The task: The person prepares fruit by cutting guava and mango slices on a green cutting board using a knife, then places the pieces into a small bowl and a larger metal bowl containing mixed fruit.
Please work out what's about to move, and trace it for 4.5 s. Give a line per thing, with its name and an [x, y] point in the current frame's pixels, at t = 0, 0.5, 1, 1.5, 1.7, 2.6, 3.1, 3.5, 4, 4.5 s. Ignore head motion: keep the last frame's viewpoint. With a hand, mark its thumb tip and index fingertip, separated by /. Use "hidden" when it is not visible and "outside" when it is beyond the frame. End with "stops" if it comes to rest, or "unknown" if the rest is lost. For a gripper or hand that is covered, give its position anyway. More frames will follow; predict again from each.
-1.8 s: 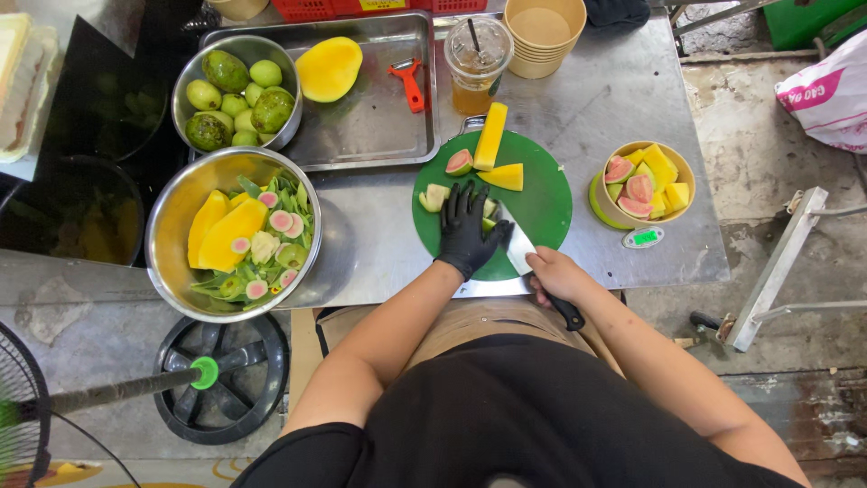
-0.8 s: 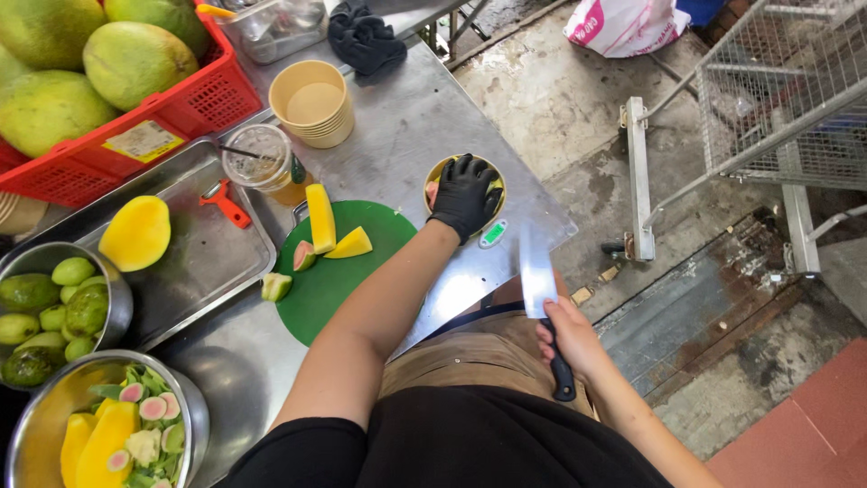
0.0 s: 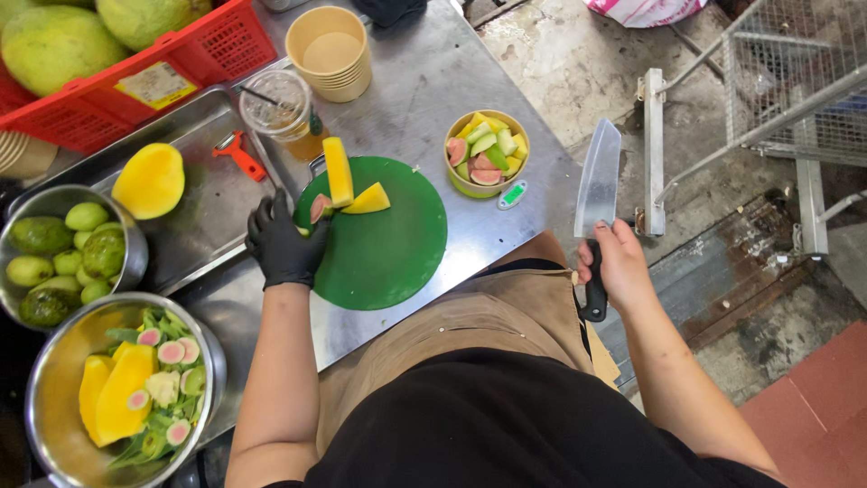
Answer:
black-handled kitchen knife: [596, 221] [496, 245] [445, 255] [419, 257] [408, 263] [388, 260] [391, 259] [393, 248] [392, 241] [392, 241]
green guava chunk with pale core: [301, 230] [315, 228] [326, 215] [333, 230] [333, 230] [339, 231] [347, 238] [346, 229] [354, 247] [366, 262]
left hand: [331, 218]/[298, 191] [310, 233]/[300, 220] [345, 220]/[324, 206] [290, 215]/[312, 198] [303, 221]/[318, 196] [298, 210]/[319, 190] [341, 218]/[347, 214] [351, 218]/[344, 216] [329, 241]/[334, 220] [356, 246]/[372, 235]
right hand: [597, 225]/[587, 231] [499, 251]/[500, 262] [449, 266]/[459, 275] [433, 276]/[426, 259] [426, 281]/[424, 267] [390, 270]/[397, 260] [397, 266]/[407, 260] [400, 261]/[411, 256] [373, 257]/[365, 231] [375, 258]/[365, 247]

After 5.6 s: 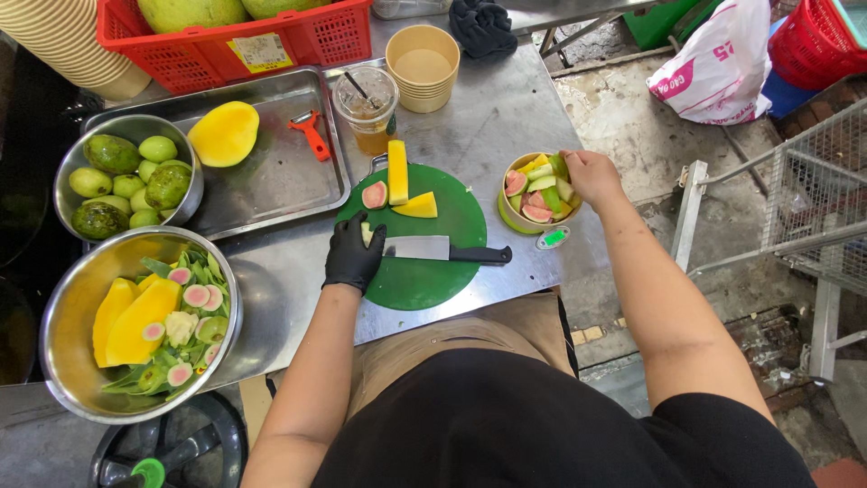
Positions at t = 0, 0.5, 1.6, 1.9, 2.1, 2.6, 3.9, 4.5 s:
paper bowl of mixed fruit: [540, 190] [540, 190] [540, 190] [540, 190] [540, 190] [540, 190] [525, 88] [510, 70]
left hand: [382, 231]/[362, 216] [380, 236]/[361, 220] [368, 238]/[360, 223] [368, 240]/[360, 225] [367, 240]/[360, 225] [360, 244]/[354, 229] [286, 350]/[276, 331] [279, 363]/[262, 343]
right hand: [567, 155]/[564, 156] [564, 171]/[564, 157] [573, 175]/[566, 170] [574, 181]/[567, 178] [580, 172]/[573, 169] [572, 159]/[565, 144] [538, 104]/[525, 108] [442, 85]/[440, 86]

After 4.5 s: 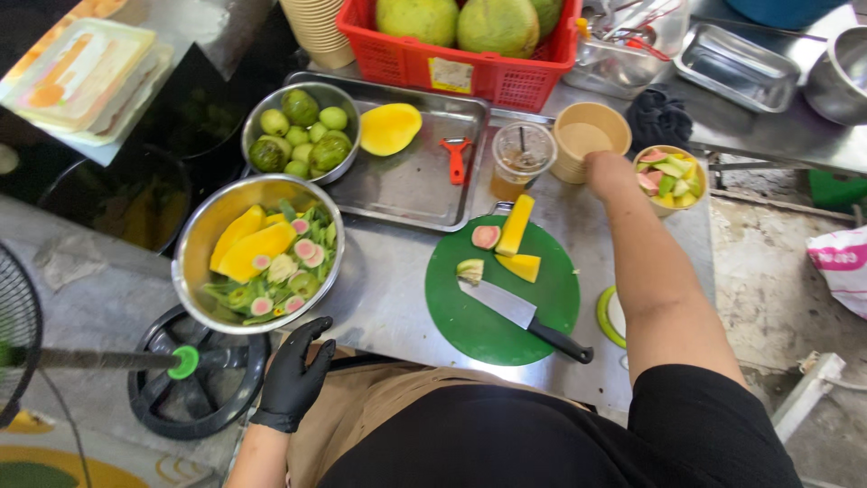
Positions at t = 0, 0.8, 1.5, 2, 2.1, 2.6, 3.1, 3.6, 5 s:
black-handled kitchen knife: [526, 319] [526, 319] [512, 326] [481, 333] [479, 332] [471, 316] [464, 296] [487, 333] [580, 379]
brown paper bowl: [592, 134] [656, 315] [643, 313] stops
green guava chunk with pale core: [470, 271] [468, 273] [451, 290] [447, 285] [446, 284] [444, 282] [438, 288] [250, 247] [244, 300]
short yellow mango wedge: [520, 266] [520, 266] [520, 266] [520, 266] [520, 266] [520, 266] [520, 266] [520, 266] [518, 285]
left hand: [332, 345]/[327, 320] [468, 306]/[472, 279] [447, 288]/[450, 273] [448, 289]/[440, 275] [448, 289]/[440, 275] [449, 290]/[440, 279] [438, 292]/[434, 280] [262, 253]/[248, 237] [514, 300]/[517, 274]
right hand: [586, 166]/[583, 166] [644, 348]/[658, 346] [534, 363]/[527, 327] [492, 352]/[490, 309] [492, 352]/[488, 310] [486, 351]/[481, 309] [472, 334]/[465, 294] [504, 357]/[485, 319] [570, 422]/[588, 381]

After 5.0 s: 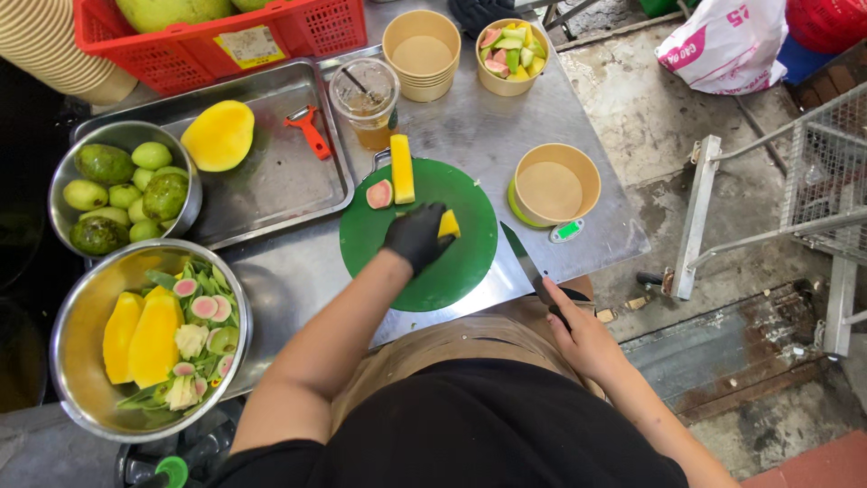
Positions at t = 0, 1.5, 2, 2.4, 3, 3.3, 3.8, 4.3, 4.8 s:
black-handled kitchen knife: [538, 282] [456, 292] [463, 288] [488, 283] [495, 296] [496, 292] [491, 286] [577, 248] [636, 255]
short yellow mango wedge: [447, 225] [420, 259] [422, 260] [406, 258] [418, 243] [438, 252] [457, 232] [558, 179] [564, 170]
left hand: [450, 241]/[441, 216] [416, 276]/[407, 267] [418, 275]/[411, 269] [407, 263]/[396, 245] [431, 258]/[409, 228] [447, 268]/[418, 231] [470, 240]/[455, 213] [565, 185]/[570, 165] [569, 214]/[579, 139]
right hand: [549, 322]/[546, 278] [479, 314]/[452, 276] [480, 305]/[455, 268] [497, 297]/[483, 254] [510, 293]/[485, 271] [513, 288]/[487, 270] [491, 284]/[482, 251] [581, 245]/[585, 210] [644, 262]/[658, 230]

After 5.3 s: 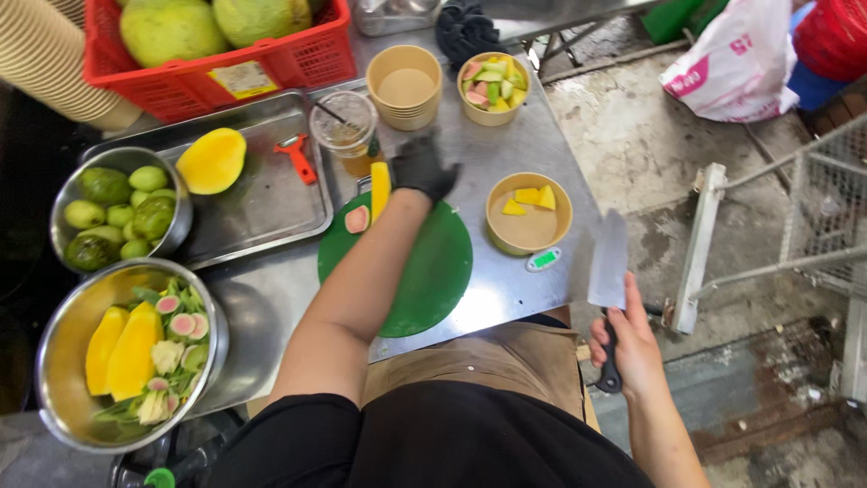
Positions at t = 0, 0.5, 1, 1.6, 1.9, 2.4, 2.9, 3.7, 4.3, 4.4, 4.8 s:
black-handled kitchen knife: [608, 301] [537, 311] [444, 324] [427, 323] [420, 328] [405, 316] [403, 325] [399, 339] [389, 340] [392, 338] [468, 334]
long yellow mango strip: [379, 187] [423, 230] [384, 295] [376, 307] [376, 304] stops
left hand: [455, 175]/[431, 136] [414, 234]/[431, 206] [390, 316]/[380, 275] [382, 331]/[360, 289] [378, 336]/[357, 294] [371, 339]/[357, 307] [370, 339]/[355, 318] [369, 340]/[355, 331] [366, 335]/[354, 334] [365, 336]/[354, 337] [372, 336]/[344, 311]
right hand: [608, 312]/[624, 274] [538, 330]/[549, 283] [459, 351]/[445, 306] [447, 346]/[427, 302] [436, 347]/[415, 306] [429, 345]/[405, 305] [424, 350]/[400, 310] [420, 361]/[394, 324] [415, 362]/[388, 329] [417, 364]/[391, 332] [469, 354]/[458, 309]

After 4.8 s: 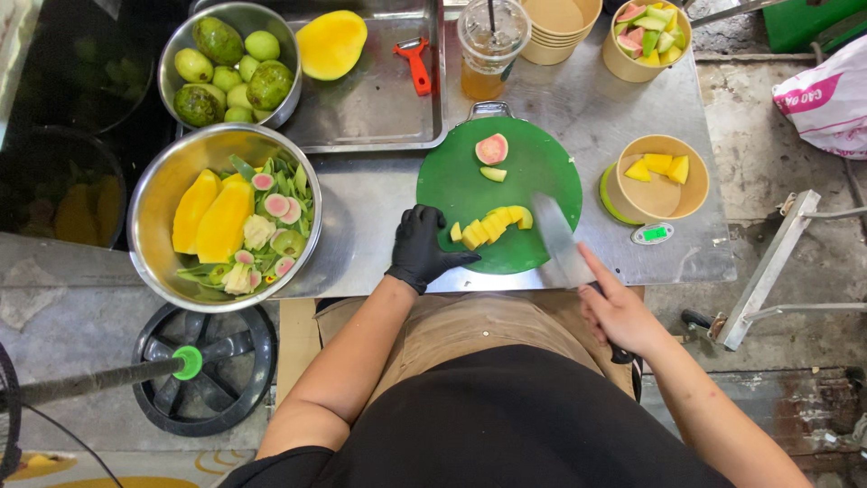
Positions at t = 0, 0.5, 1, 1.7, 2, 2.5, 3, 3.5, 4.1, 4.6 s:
black-handled kitchen knife: [580, 277] [528, 263] [647, 259] [744, 193] [713, 168] [714, 181] [707, 191] [697, 212] [691, 204] [712, 214]
long yellow mango strip: [492, 225] [502, 203] [636, 164] [650, 186] [643, 185] [636, 187] [627, 190] [641, 213] [635, 178] [667, 186]
left hand: [474, 257]/[450, 225] [514, 220]/[515, 185] [642, 179]/[642, 149] [620, 193]/[655, 141] [648, 180]/[667, 139] [617, 170]/[636, 138] [618, 205]/[607, 191] [659, 205]/[655, 193] [639, 228]/[629, 218] [672, 190]/[662, 169]
right hand: [577, 296]/[573, 250] [532, 266]/[528, 229] [652, 256]/[654, 219] [679, 219]/[774, 187] [666, 192]/[754, 157] [673, 202]/[749, 170] [675, 201]/[745, 185] [668, 218]/[723, 209] [658, 214]/[725, 202] [684, 218]/[752, 211]

